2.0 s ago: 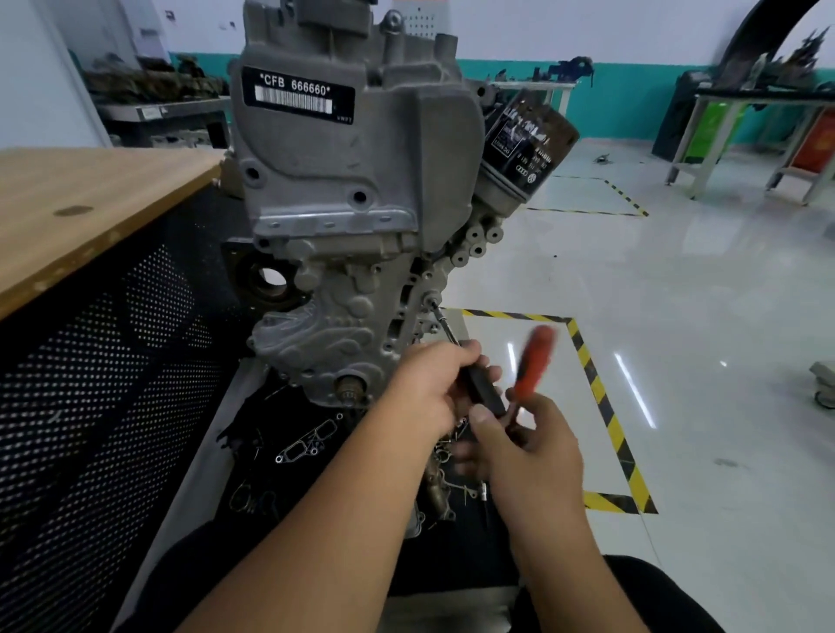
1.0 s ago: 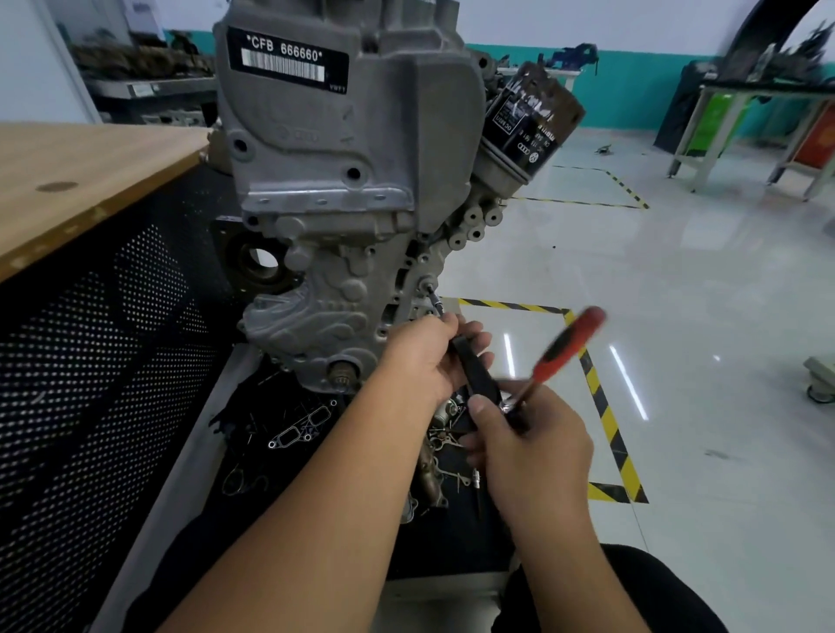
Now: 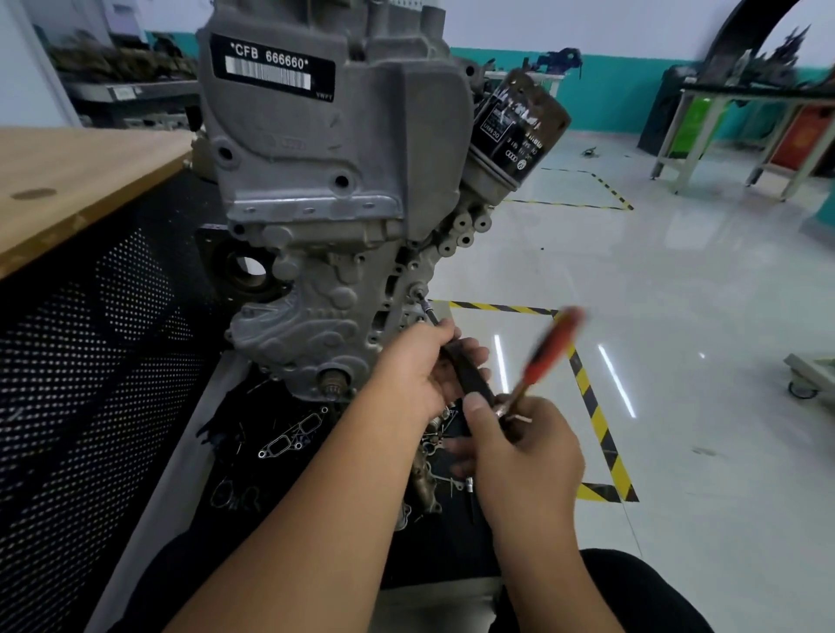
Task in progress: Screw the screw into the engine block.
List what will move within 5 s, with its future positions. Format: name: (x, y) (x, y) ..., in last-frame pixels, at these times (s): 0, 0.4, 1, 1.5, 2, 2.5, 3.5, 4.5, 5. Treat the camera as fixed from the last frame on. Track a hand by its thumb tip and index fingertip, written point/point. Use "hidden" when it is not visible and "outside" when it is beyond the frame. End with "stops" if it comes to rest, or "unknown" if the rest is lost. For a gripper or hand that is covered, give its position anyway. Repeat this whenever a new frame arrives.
red-handled ratchet wrench: (540, 363) (562, 391) (564, 384) (556, 402) (559, 388) (550, 364) (492, 368) (557, 387) (555, 393)
left hand: (452, 324)/(462, 337) (450, 323)/(463, 337) (453, 336)/(476, 350) (448, 342)/(470, 353) (460, 356)/(473, 367) (466, 341)/(473, 353) (465, 334)/(468, 347) (454, 322)/(465, 345) (455, 333)/(472, 348)
right hand: (478, 393)/(488, 402) (485, 387)/(474, 403) (496, 387)/(478, 409) (488, 389)/(470, 411) (482, 395)/(478, 405) (479, 399)/(488, 396) (463, 401)/(476, 398) (485, 378)/(470, 395) (486, 380)/(470, 392)

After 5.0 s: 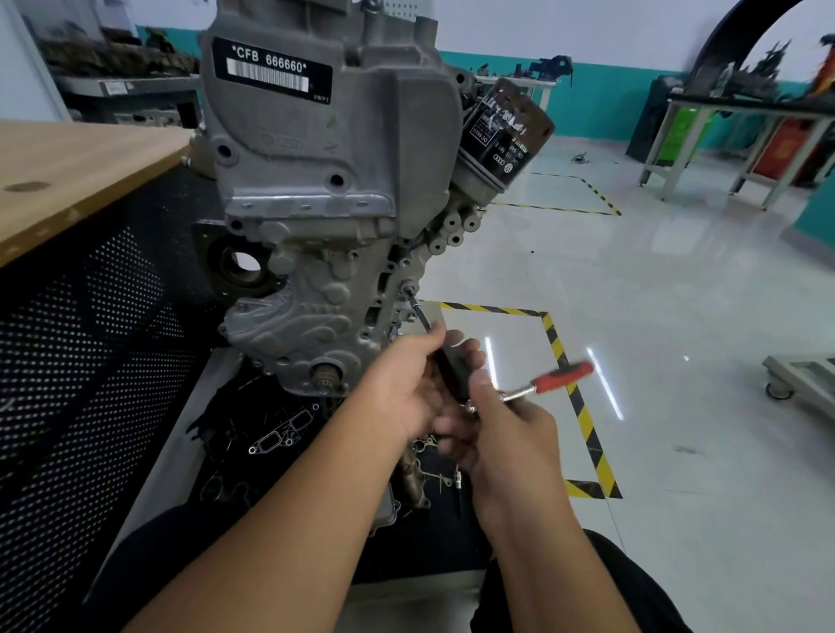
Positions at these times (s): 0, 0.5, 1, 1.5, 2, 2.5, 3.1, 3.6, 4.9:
red-handled ratchet wrench: (539, 385) (541, 413) (545, 355) (490, 345) (534, 350) (524, 417) (502, 349) (523, 355) (544, 371)
left hand: (446, 328)/(462, 343) (458, 341)/(476, 354) (458, 346)/(467, 347) (457, 342)/(473, 353) (454, 337)/(465, 346) (445, 346)/(458, 349) (464, 337)/(466, 350) (462, 332)/(473, 347) (442, 324)/(457, 336)
right hand: (474, 372)/(459, 384) (486, 369)/(456, 377) (468, 378)/(466, 398) (444, 394)/(464, 395) (465, 373)/(467, 393) (484, 380)/(453, 400) (464, 388)/(478, 391) (466, 386)/(469, 401) (473, 374)/(457, 397)

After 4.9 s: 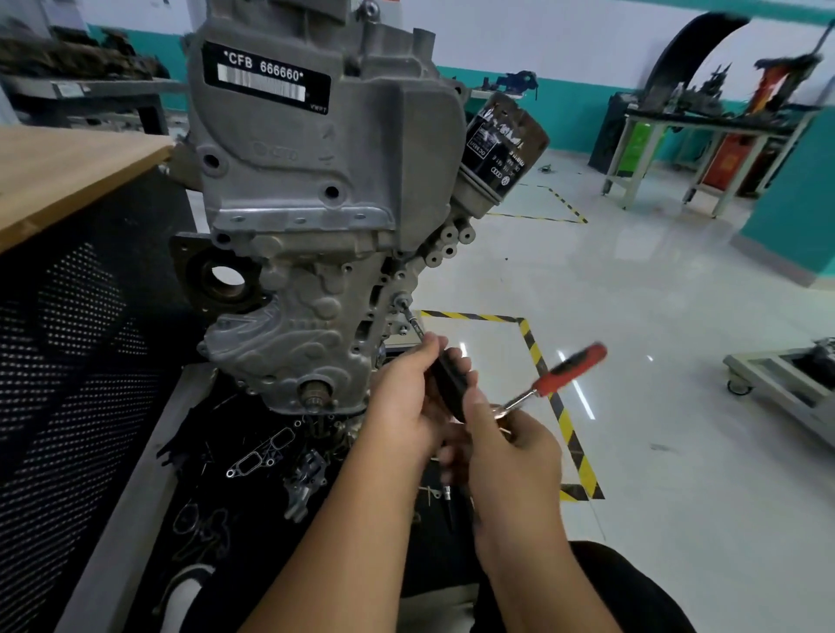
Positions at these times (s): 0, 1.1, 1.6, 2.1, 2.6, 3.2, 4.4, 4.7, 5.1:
red-handled ratchet wrench: (548, 382) (540, 391) (536, 368) (543, 372) (531, 382) (522, 418) (581, 430) (587, 428) (571, 443)
black-handled socket driver: (445, 376) (444, 386) (450, 378) (452, 382) (448, 384) (424, 383) (467, 410) (472, 401) (460, 398)
left hand: (438, 337)/(453, 348) (442, 360)/(451, 362) (432, 358)/(451, 357) (446, 367)/(455, 367) (432, 363)/(447, 364) (404, 303)/(407, 310) (415, 331)/(434, 321) (425, 322)/(441, 318) (415, 299)/(432, 295)
right hand: (476, 388)/(460, 412) (462, 407)/(459, 424) (462, 401)/(474, 416) (465, 401)/(474, 423) (449, 409)/(460, 424) (433, 418)/(432, 438) (499, 439)/(501, 460) (500, 438)/(502, 456) (493, 450)/(486, 467)

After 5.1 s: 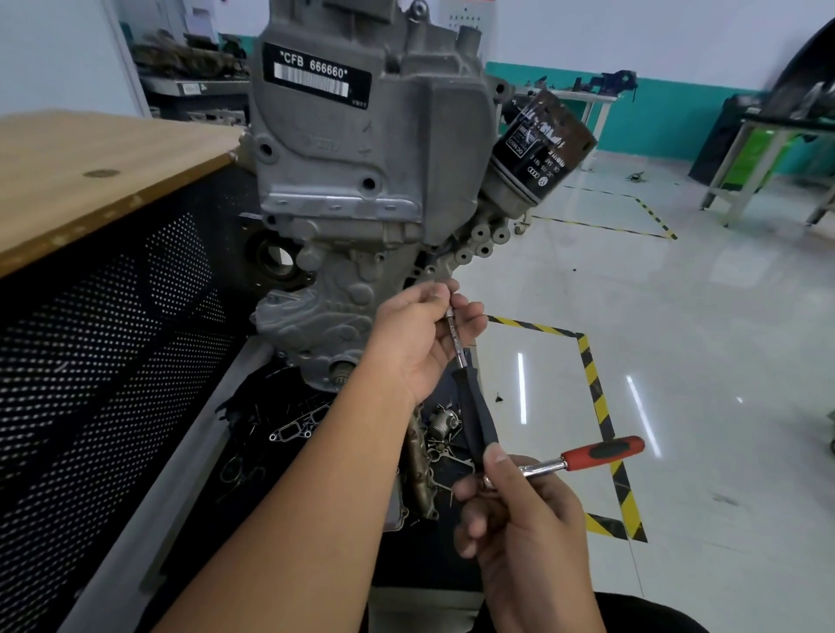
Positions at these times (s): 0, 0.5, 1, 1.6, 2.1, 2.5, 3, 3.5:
red-handled ratchet wrench: (574, 459) (567, 476) (565, 485) (546, 437) (458, 423) (172, 354) (7, 343) outside
black-handled socket driver: (470, 397) (480, 405) (468, 415) (431, 402) (320, 398) outside outside outside
small metal driver bit: (452, 310) (454, 311) hidden hidden hidden outside outside hidden
left hand: (444, 295)/(460, 292) (455, 295)/(473, 302) (453, 328)/(471, 327) (404, 321)/(420, 330) (272, 279)/(288, 300) outside outside outside
right hand: (490, 451)/(483, 468) (503, 424)/(470, 418) (462, 433)/(452, 430) (432, 418)/(424, 414) (330, 409)/(294, 461) (24, 379)/outside outside outside

